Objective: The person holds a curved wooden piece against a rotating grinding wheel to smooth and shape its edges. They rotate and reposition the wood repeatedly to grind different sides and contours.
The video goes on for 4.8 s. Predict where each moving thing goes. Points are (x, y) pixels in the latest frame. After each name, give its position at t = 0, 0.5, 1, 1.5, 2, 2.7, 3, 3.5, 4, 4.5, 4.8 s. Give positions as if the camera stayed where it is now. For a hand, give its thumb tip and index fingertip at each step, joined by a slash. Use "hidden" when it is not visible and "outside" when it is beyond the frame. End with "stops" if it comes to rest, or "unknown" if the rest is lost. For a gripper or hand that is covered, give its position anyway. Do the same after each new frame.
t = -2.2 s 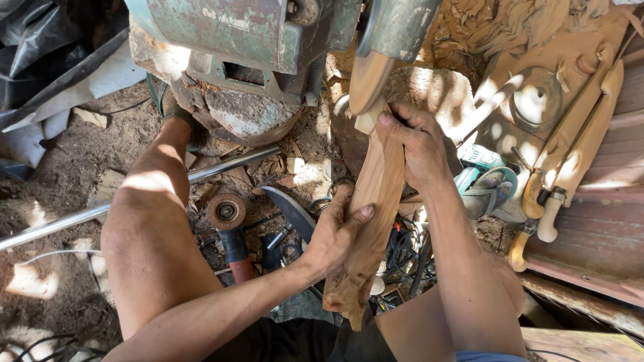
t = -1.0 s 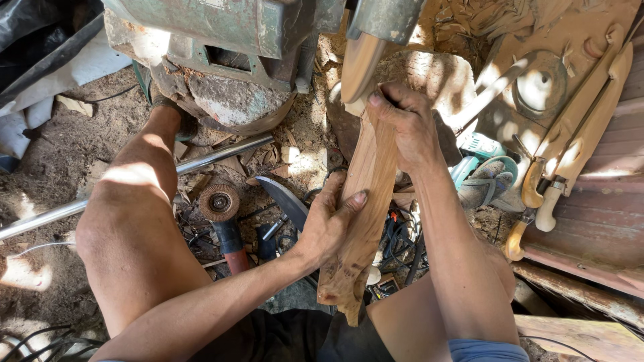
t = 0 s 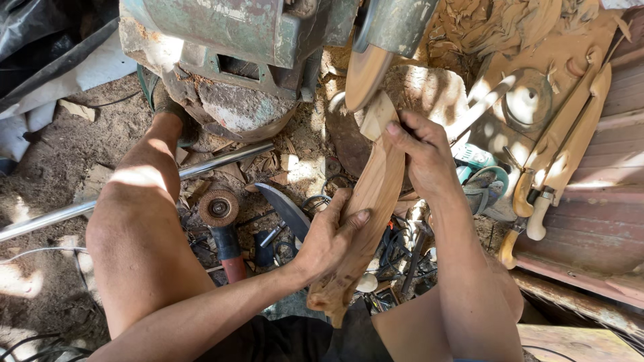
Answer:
curved wooden knife sheath: (368, 209) (374, 198) (358, 169) (282, 140) (263, 159) (265, 137) (260, 133) (261, 133) (262, 132) (259, 131) (254, 126)
left hand: (366, 213)/(362, 203) (373, 190)/(365, 182) (342, 173)/(340, 160) (326, 202)/(320, 186) (303, 175)/(310, 163) (297, 146)/(308, 144) (290, 140)/(305, 141) (288, 139)/(307, 141) (289, 139)/(305, 140) (287, 138)/(301, 139) (286, 135)/(298, 133)
right hand: (390, 129)/(386, 132) (383, 99)/(372, 92) (412, 122)/(407, 108) (403, 155)/(398, 140) (400, 154)/(394, 143) (385, 129)/(382, 111) (377, 122)/(374, 107) stops

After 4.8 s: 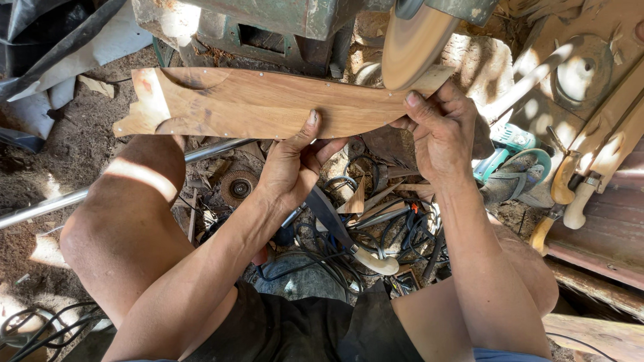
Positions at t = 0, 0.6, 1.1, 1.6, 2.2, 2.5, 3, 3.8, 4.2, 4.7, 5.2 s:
curved wooden knife sheath: (277, 105) (273, 100) (267, 98) (267, 91) (264, 80) (260, 88) (272, 95) (272, 93) (272, 86) (276, 85) (290, 119)
left hand: (312, 115)/(324, 112) (310, 111)/(322, 109) (313, 114)/(317, 108) (310, 108)/(317, 104) (309, 99)/(315, 97) (319, 113)/(321, 100) (318, 117)/(321, 103) (313, 111)/(319, 101) (313, 105)/(319, 100) (315, 102)/(321, 98) (319, 127)/(328, 123)
right hand: (412, 97)/(409, 80) (410, 97)/(407, 83) (410, 107)/(408, 92) (409, 103)/(408, 88) (408, 105)/(405, 92) (412, 111)/(410, 96) (410, 108)/(409, 89) (408, 102)/(407, 88) stops

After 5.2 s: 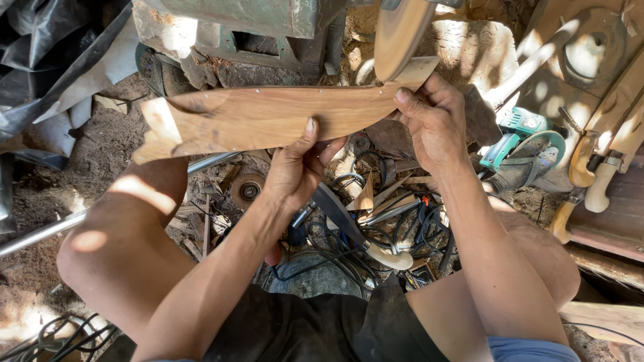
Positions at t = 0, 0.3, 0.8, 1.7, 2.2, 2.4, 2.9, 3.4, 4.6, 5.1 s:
curved wooden knife sheath: (284, 117) (302, 137) (283, 162) (185, 217) outside (609, 99) (514, 26) (485, 19) (460, 43) (463, 40)
left hand: (312, 123)/(323, 119) (327, 139)/(336, 132) (321, 164)/(321, 149) (234, 210)/(308, 199) (408, 224)/(397, 180) (424, 244)/(421, 197) (400, 152)/(394, 136) (383, 106)/(383, 94) (386, 101)/(384, 99) (383, 106)/(379, 99)
right hand: (401, 90)/(397, 81) (408, 89)/(402, 71) (403, 112)/(396, 93) (375, 254)/(357, 219) (508, 226)/(513, 192) (527, 179)/(526, 137) (478, 92)/(479, 55) (459, 47)/(462, 10) (456, 44)/(457, 14) (452, 51)/(454, 20)

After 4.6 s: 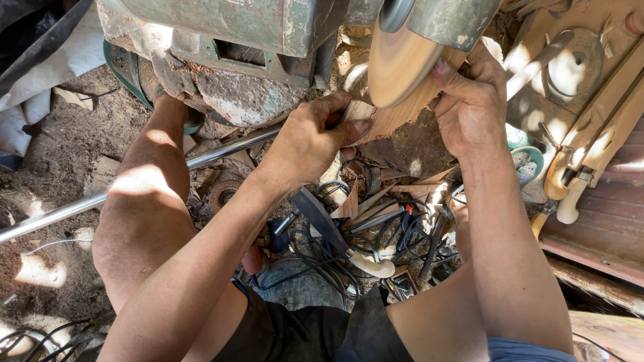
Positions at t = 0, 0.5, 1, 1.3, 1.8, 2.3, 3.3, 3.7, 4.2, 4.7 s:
curved wooden knife sheath: (443, 65) (446, 62) (455, 56) (462, 56) (447, 55) (455, 39) outside outside (456, 5) (514, 69)
left hand: (368, 122)/(367, 117) (366, 127)/(362, 116) (355, 152)/(351, 134) (358, 144)/(359, 122) (364, 118)/(364, 111) (363, 117)/(365, 112) (374, 109)/(369, 110) (370, 113)/(367, 112) (364, 138)/(359, 139) (363, 173)/(361, 167)
right hand: (439, 65)/(441, 34) (435, 71)/(438, 39) (424, 99)/(419, 71) (436, 95)/(436, 60) (434, 64)/(436, 31) (429, 63)/(431, 37) (427, 46)/(425, 18) (421, 53)/(418, 27) (414, 80)/(413, 51) (449, 126)/(450, 100)

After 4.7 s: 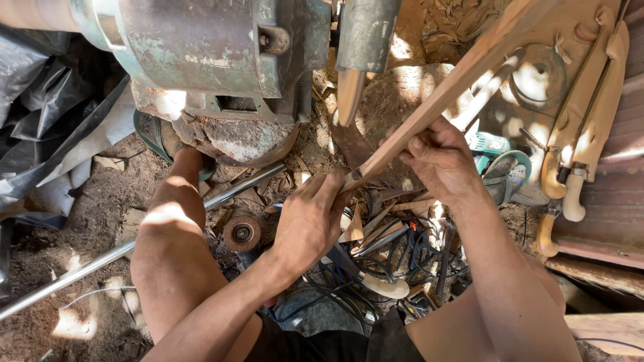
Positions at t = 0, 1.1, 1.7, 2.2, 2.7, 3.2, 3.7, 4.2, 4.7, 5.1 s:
curved wooden knife sheath: (448, 90) (407, 66) (405, 68) (402, 71) (399, 74) (393, 78) (396, 102) (502, 153) (499, 173) (479, 166)
left hand: (344, 189)/(342, 184) (340, 141)/(342, 134) (340, 140)/(343, 136) (338, 144)/(341, 143) (337, 156)/(339, 155) (339, 169)/(340, 171) (350, 209)/(351, 211) (383, 254)/(377, 230) (389, 278)/(387, 252) (364, 243)/(375, 233)
right hand: (411, 142)/(407, 121) (395, 90)/(394, 69) (393, 90)/(393, 71) (391, 95)/(390, 75) (387, 103)/(384, 82) (380, 116)/(378, 99) (393, 154)/(388, 134) (449, 194)/(469, 121) (481, 189)/(466, 137) (476, 194)/(449, 146)

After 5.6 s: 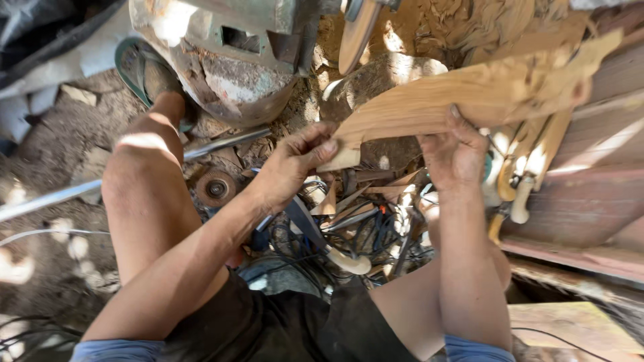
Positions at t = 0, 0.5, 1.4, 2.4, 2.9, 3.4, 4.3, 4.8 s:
curved wooden knife sheath: (458, 99) (392, 117) (307, 166) (358, 187) (338, 160) (328, 158) (357, 168) (402, 157)
left hand: (331, 144)/(341, 134) (349, 154)/(355, 129) (326, 147)/(325, 128) (361, 177)/(353, 159) (334, 149)/(326, 140) (332, 147)/(320, 140) (353, 165)/(349, 153) (408, 149)/(395, 146)
right hand: (449, 113)/(451, 89) (410, 146)/(396, 130) (381, 195)/(364, 194) (418, 143)/(410, 128) (449, 124)/(434, 115) (447, 117)/(434, 116) (429, 112)/(424, 99) (404, 75)/(395, 77)

